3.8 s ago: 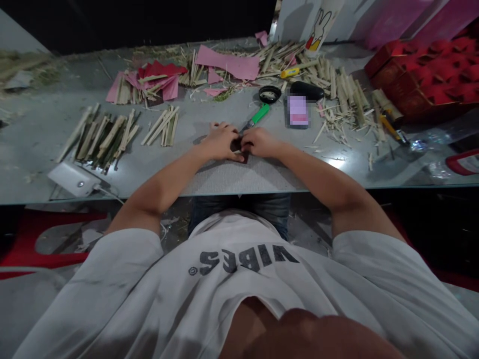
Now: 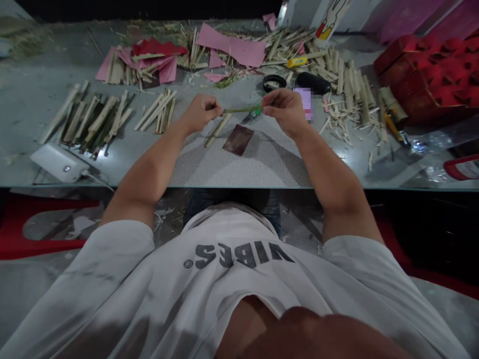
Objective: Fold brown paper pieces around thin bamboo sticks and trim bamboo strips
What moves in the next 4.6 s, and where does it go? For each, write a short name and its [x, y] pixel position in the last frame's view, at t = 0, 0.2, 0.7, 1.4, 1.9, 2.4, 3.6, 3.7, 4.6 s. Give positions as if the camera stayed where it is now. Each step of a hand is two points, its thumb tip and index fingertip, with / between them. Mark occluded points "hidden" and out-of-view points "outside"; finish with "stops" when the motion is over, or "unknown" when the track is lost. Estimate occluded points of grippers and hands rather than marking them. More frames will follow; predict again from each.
brown paper piece: [238, 140] [238, 140] [238, 140] [239, 140] [230, 136] [218, 135] [229, 136] [230, 136] [233, 137]
thin bamboo strip: [242, 109] [249, 110] [284, 103] [277, 123] [273, 136] [273, 136] hidden hidden hidden
thin bamboo strip: [219, 130] [219, 130] hidden hidden hidden [224, 121] [234, 129] [235, 130] hidden
left hand: [233, 103]/[220, 121] [242, 120]/[229, 128] [229, 122]/[229, 117] [228, 131]/[235, 126] [221, 118]/[226, 116] [216, 127]/[217, 113] [231, 141]/[233, 129] [232, 143]/[232, 128] [230, 147]/[233, 127]
right hand: [256, 105]/[267, 104] [261, 91]/[267, 103] [284, 71]/[283, 91] [245, 143]/[247, 133] [238, 137]/[240, 125] [228, 131]/[232, 119] unknown

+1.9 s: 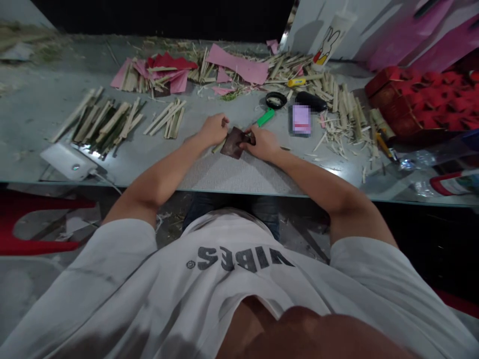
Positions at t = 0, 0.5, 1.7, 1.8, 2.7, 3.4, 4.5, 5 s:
brown paper piece: [234, 144] [222, 142] [233, 144] [234, 144] [237, 145] stops
thin bamboo strip: hidden [230, 130] [239, 138] [240, 139] hidden [251, 135] [243, 145] [243, 145]
left hand: [225, 127]/[230, 126] [220, 135]/[222, 122] [234, 149]/[236, 137] [235, 151]/[236, 137] [233, 154]/[237, 136] [237, 156]/[244, 138] stops
right hand: [241, 145]/[243, 134] [232, 140]/[235, 128] unknown

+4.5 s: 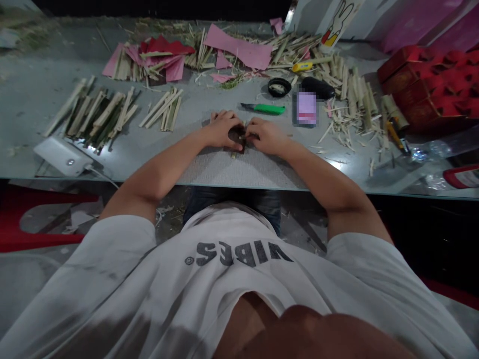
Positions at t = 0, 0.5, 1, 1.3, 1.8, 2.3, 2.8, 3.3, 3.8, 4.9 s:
thin bamboo strip: [243, 138] [243, 137] [243, 139] [244, 137] [245, 129] [243, 128] [239, 132] [240, 133] [246, 134] hidden
right hand: [250, 139]/[245, 141] [248, 139]/[244, 143] [246, 139]/[242, 143] [249, 138]/[242, 139] [250, 129]/[252, 135] [247, 130]/[248, 135] [243, 132]/[245, 137] [247, 128]/[244, 131] [255, 139]/[247, 134] unknown

